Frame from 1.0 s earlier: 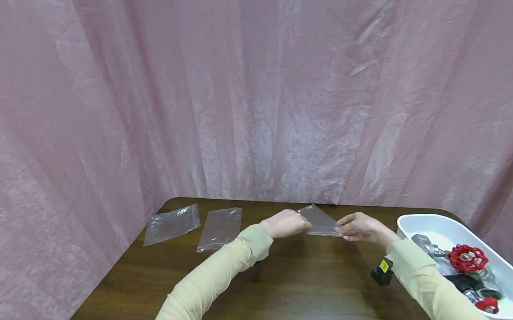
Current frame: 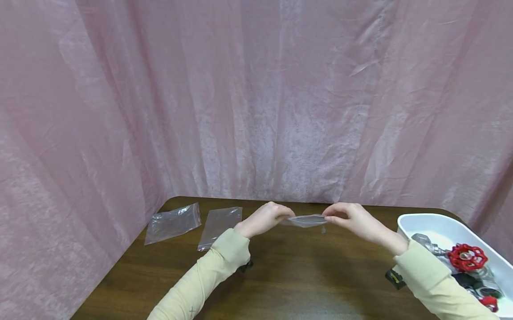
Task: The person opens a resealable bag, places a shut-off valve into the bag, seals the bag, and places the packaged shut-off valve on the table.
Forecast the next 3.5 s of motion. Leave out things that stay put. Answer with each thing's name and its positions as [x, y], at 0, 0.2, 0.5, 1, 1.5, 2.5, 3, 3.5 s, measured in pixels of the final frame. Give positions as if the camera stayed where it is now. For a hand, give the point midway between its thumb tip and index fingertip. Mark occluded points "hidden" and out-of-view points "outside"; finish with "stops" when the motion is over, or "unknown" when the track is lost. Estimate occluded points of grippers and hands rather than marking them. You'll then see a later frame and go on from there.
clear resealable plastic bag: [307, 221] [306, 222] [310, 219] [315, 221] [313, 226] [316, 225] [320, 231] [319, 240]
left hand: [290, 218] [291, 220] [292, 216] [307, 208] [303, 214] [307, 231] [315, 233] [310, 222]
right hand: [321, 218] [322, 218] [323, 215] [323, 208] [319, 209] [321, 198] [317, 203] [321, 209]

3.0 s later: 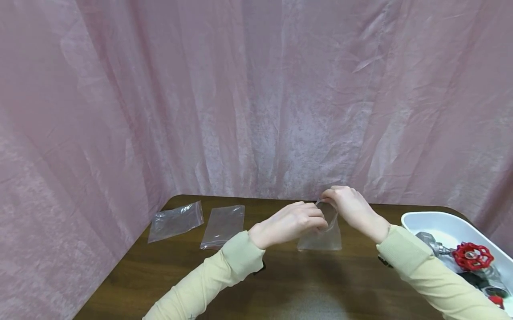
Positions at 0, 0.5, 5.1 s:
steel shut-off valve with red handwheel: [475, 263] [475, 263] [447, 208]
left hand: [317, 232] [312, 220] [300, 219]
right hand: [319, 201] [324, 207] [442, 198]

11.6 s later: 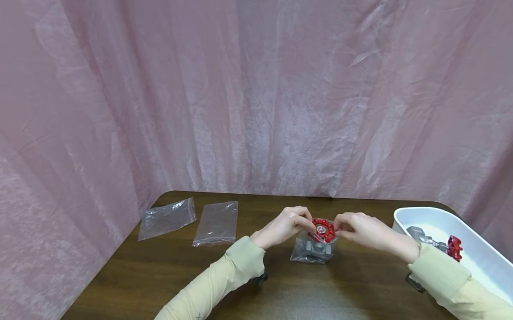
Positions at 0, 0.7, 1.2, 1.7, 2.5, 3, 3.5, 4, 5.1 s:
left hand: [310, 229] [308, 223] [303, 215] [304, 218] [301, 214] stops
right hand: [332, 232] [334, 229] [335, 221] [337, 222] [337, 221] [338, 220] [338, 221] [327, 215] [307, 217]

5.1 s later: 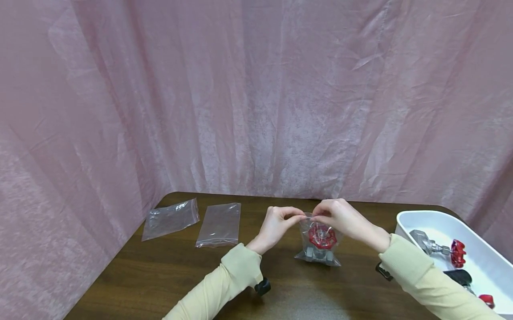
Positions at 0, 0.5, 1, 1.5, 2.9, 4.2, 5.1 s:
right hand: [309, 218] [310, 218] [310, 218] [315, 219] [323, 218] stops

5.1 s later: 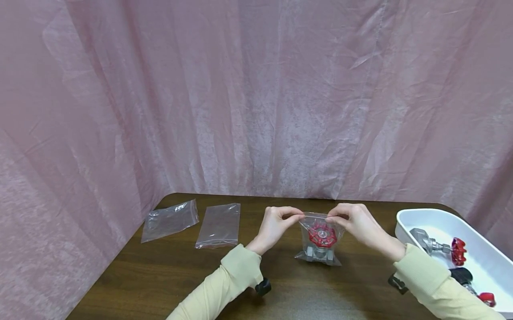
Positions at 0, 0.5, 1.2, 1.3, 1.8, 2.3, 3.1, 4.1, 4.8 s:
right hand: [325, 220] [325, 219] [323, 219] [323, 218] [323, 218] [330, 219] [331, 218] [339, 221] [338, 220]

